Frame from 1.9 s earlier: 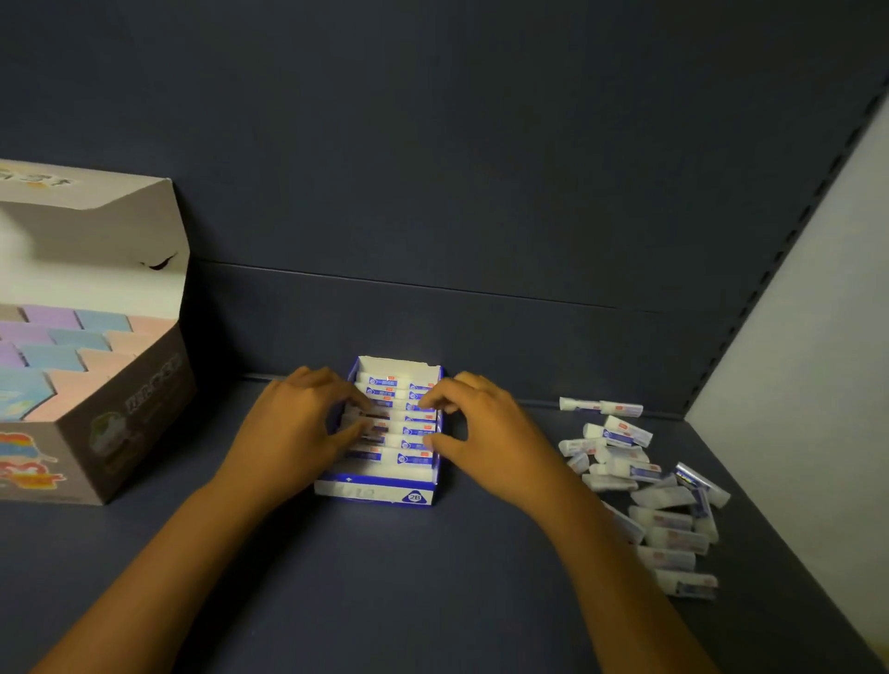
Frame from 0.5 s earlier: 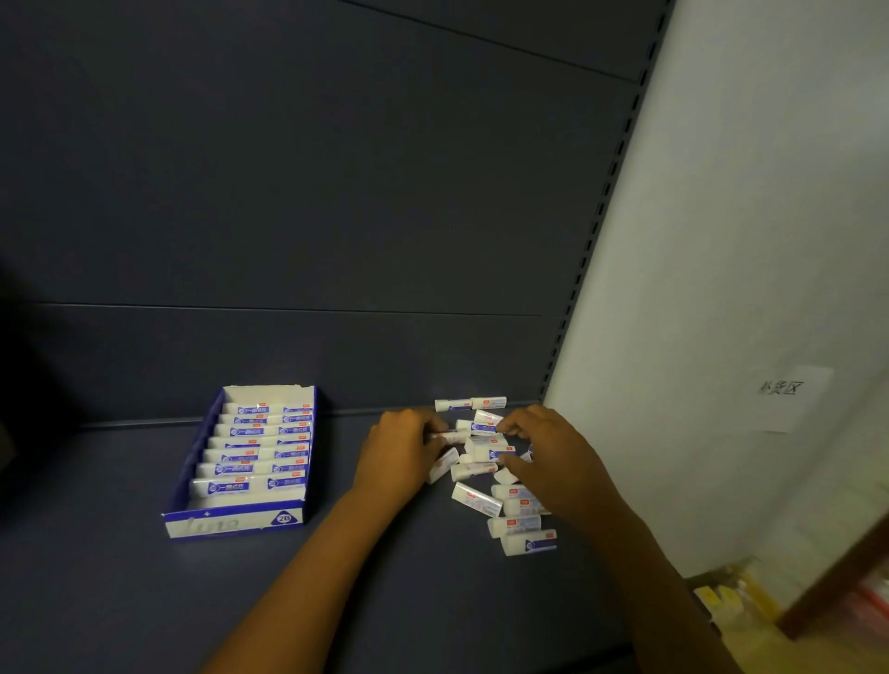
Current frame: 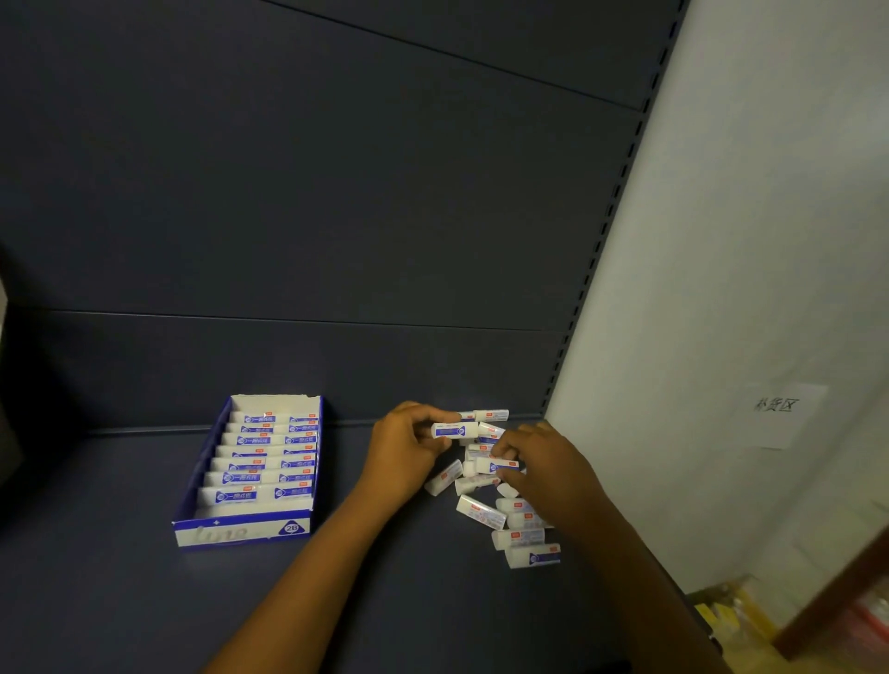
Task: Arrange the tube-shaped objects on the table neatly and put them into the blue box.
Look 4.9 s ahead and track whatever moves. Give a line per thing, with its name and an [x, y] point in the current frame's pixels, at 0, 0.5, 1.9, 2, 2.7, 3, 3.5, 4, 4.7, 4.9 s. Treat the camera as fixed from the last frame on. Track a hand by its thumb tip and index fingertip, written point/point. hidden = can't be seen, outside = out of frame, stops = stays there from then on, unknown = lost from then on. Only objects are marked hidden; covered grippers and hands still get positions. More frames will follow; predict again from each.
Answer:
white eraser with blue label: [454, 431] [440, 402] [230, 492] [232, 496] [239, 507] [234, 510] [234, 505] [230, 507] [222, 509] [222, 509]
white eraser with blue label: [497, 466] [477, 444] [277, 473] [281, 478] [283, 503] [275, 504] [273, 503] [269, 502] [276, 503] [278, 504]
left hand: [447, 438]/[458, 418] [443, 408]/[435, 397] [235, 487]/[221, 481] [235, 489]/[219, 482] [240, 502]/[241, 486] [238, 502]/[238, 485] [232, 500]/[235, 482] [227, 506]/[225, 493] [410, 437]/[411, 426] [449, 461]/[439, 455]
right hand: [501, 472]/[509, 438] [482, 443]/[487, 426] [276, 470]/[280, 453] [278, 474]/[281, 457] [269, 499]/[276, 475] [270, 502]/[276, 478] [269, 491]/[279, 477] [267, 492]/[283, 480] [446, 427]/[444, 409] [460, 430]/[458, 418]

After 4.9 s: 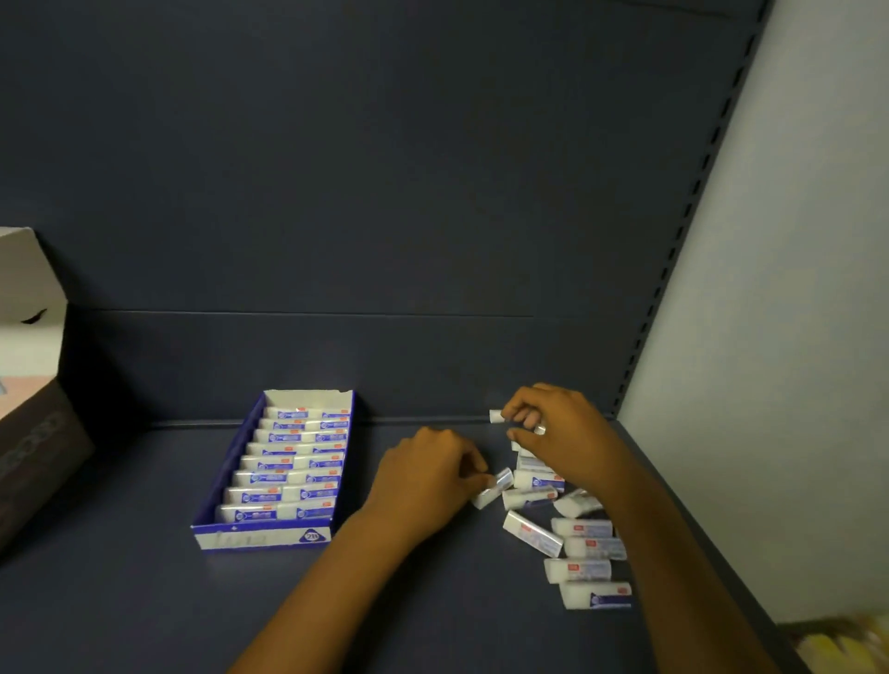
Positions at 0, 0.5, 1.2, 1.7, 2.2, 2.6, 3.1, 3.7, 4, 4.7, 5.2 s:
white eraser with blue label: [492, 488] [494, 487] [477, 450] [417, 442] [301, 447] [242, 477] [250, 508] [258, 516] stops
white eraser with blue label: [525, 445] [531, 445] [513, 419] [483, 423] [435, 435] [313, 450] [309, 490] [313, 512] [311, 510] stops
left hand: [495, 472]/[485, 464] [493, 480]/[486, 475] [479, 462]/[483, 430] [418, 452]/[432, 425] [305, 462]/[308, 432] [247, 488]/[256, 466] [245, 510]/[254, 492] [242, 516]/[259, 496] [241, 515]/[257, 499] stops
right hand: [510, 434]/[507, 422] [555, 425]/[551, 423] [526, 418]/[527, 413] [493, 427]/[489, 414] [442, 440]/[435, 422] [312, 454]/[312, 436] [299, 484]/[305, 471] [296, 505]/[307, 485] [288, 507]/[296, 483] [281, 511]/[288, 490] [280, 507]/[293, 490]

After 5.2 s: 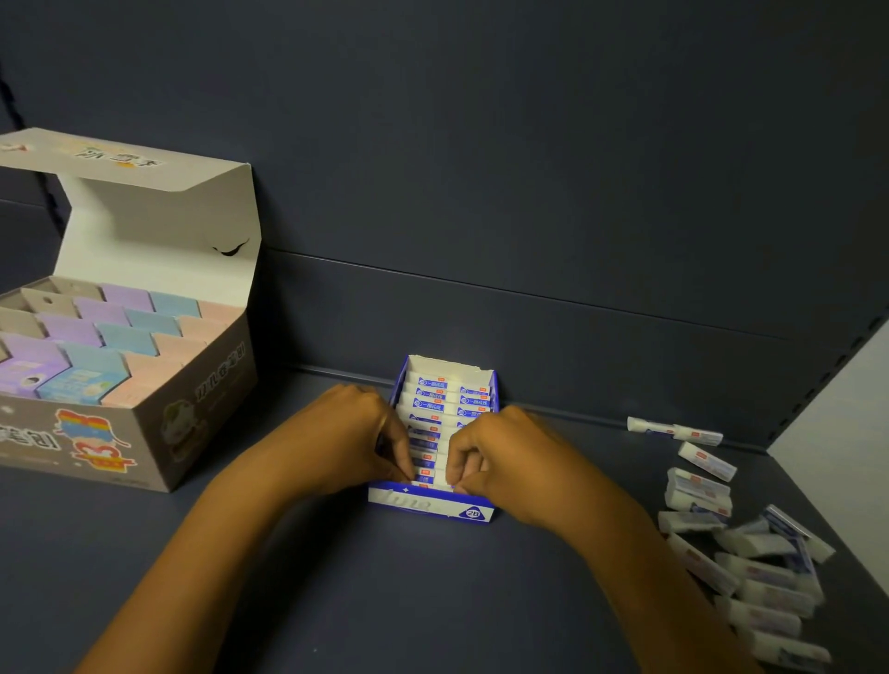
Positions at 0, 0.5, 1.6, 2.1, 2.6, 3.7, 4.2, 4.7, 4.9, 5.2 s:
white eraser with blue label: [650, 425] [650, 425] hidden [670, 427] [669, 428] [641, 380] [494, 371] [436, 368] [432, 374] [431, 376]
white eraser with blue label: [699, 436] [699, 436] hidden [703, 436] [701, 435] [689, 407] [606, 392] [500, 372] [476, 372] [476, 379]
left hand: [414, 479]/[422, 469] [421, 479]/[424, 467] [541, 417]/[543, 396] [654, 419]/[655, 402] [654, 417]/[657, 408] [621, 378]/[633, 358] [480, 384]/[495, 364] [425, 372]/[435, 353] [423, 371]/[434, 354] [417, 368]/[430, 356]
right hand: [448, 477]/[452, 461] [454, 479]/[457, 467] [604, 421]/[598, 378] [718, 436]/[709, 417] [706, 436]/[699, 423] [687, 423]/[696, 399] [605, 406]/[603, 382] [496, 379]/[501, 364] [470, 375]/[483, 365] [463, 385]/[480, 372]

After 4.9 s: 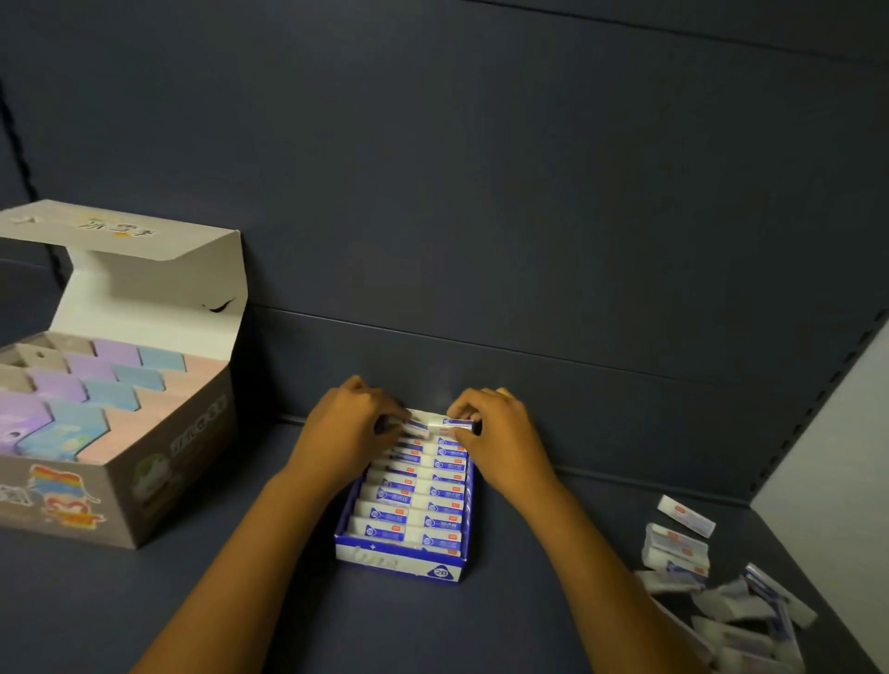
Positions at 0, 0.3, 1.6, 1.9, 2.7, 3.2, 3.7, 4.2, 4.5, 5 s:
white eraser with blue label: [451, 424] [452, 430] [442, 435] [441, 437] [439, 438] [439, 438] hidden hidden hidden hidden
left hand: [400, 422]/[411, 406] [395, 420]/[407, 407] [396, 417]/[402, 416] [397, 417]/[403, 415] [403, 455]/[405, 445] [406, 443]/[414, 432] [403, 439]/[414, 427] [403, 439]/[409, 434] [403, 439]/[412, 431] [411, 440]/[416, 430]
right hand: [446, 426]/[458, 416] [439, 437]/[456, 423] [437, 435]/[454, 419] [441, 431]/[454, 422] [434, 463]/[439, 455] [433, 462]/[438, 444] [441, 443]/[448, 437] [439, 442]/[449, 430] [439, 445]/[444, 435] [439, 463]/[446, 444]

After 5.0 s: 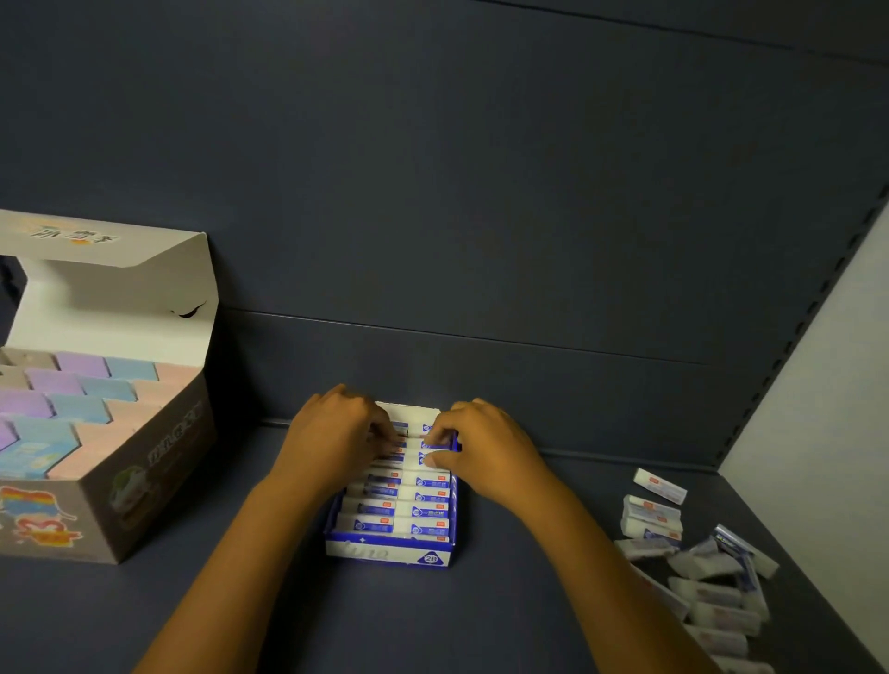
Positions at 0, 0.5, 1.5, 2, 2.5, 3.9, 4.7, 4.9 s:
white eraser with blue label: [653, 507] [658, 508] [667, 509] [647, 478] [544, 439] [394, 428] stops
white eraser with blue label: [660, 486] [664, 486] [671, 486] [672, 466] [601, 452] [433, 430] stops
left hand: [394, 434]/[399, 424] [500, 437]/[496, 408] [645, 496]/[655, 496] [630, 474]/[636, 462] [528, 437]/[535, 418] [379, 420]/[389, 412] stops
right hand: [423, 454]/[429, 435] [587, 464]/[590, 429] [675, 484]/[672, 469] [675, 472]/[670, 459] [607, 465]/[608, 439] [428, 433]/[442, 411] [422, 433]/[436, 420] [421, 432]/[435, 414]

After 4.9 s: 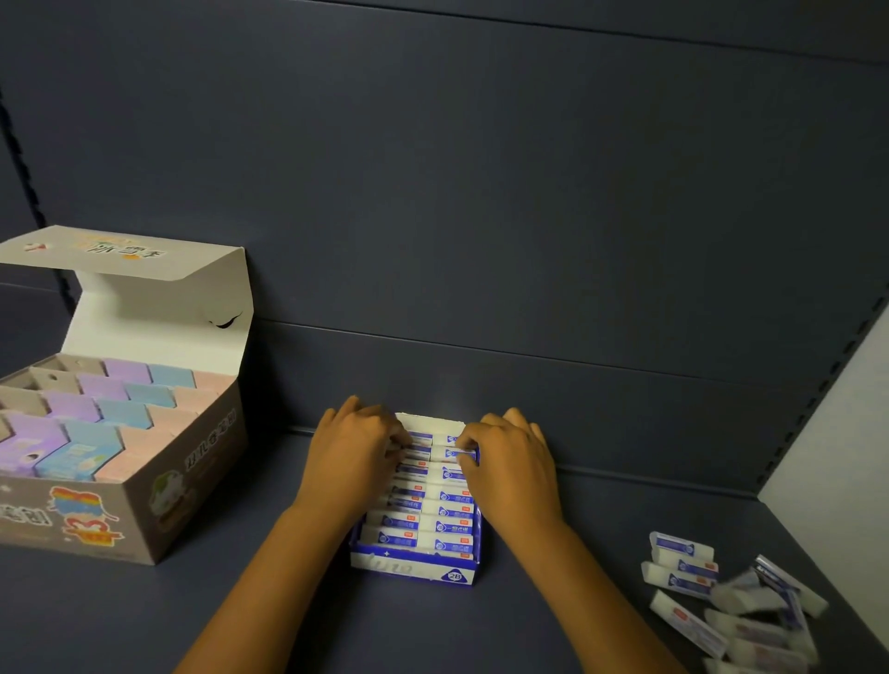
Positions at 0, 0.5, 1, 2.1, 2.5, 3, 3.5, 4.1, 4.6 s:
white eraser with blue label: [678, 580] [678, 580] [678, 580] [670, 582] [630, 529] [620, 509] [551, 451] [411, 441] [410, 453]
white eraser with blue label: [686, 563] [686, 563] [686, 563] [686, 563] [684, 563] [665, 556] [614, 502] [499, 450] [471, 449]
left hand: [406, 438]/[412, 426] [406, 437]/[411, 425] [433, 445]/[434, 409] [665, 583]/[660, 570] [620, 532]/[629, 523] [609, 509]/[618, 497] [523, 457]/[537, 427] [383, 441]/[397, 425] [385, 447]/[400, 435]
right hand: [446, 446]/[460, 428] [449, 450]/[460, 432] [503, 461]/[511, 423] [747, 593]/[766, 548] [705, 578]/[706, 537] [675, 567]/[680, 535] [615, 513]/[618, 490] [496, 465]/[503, 444] [471, 464]/[476, 437]

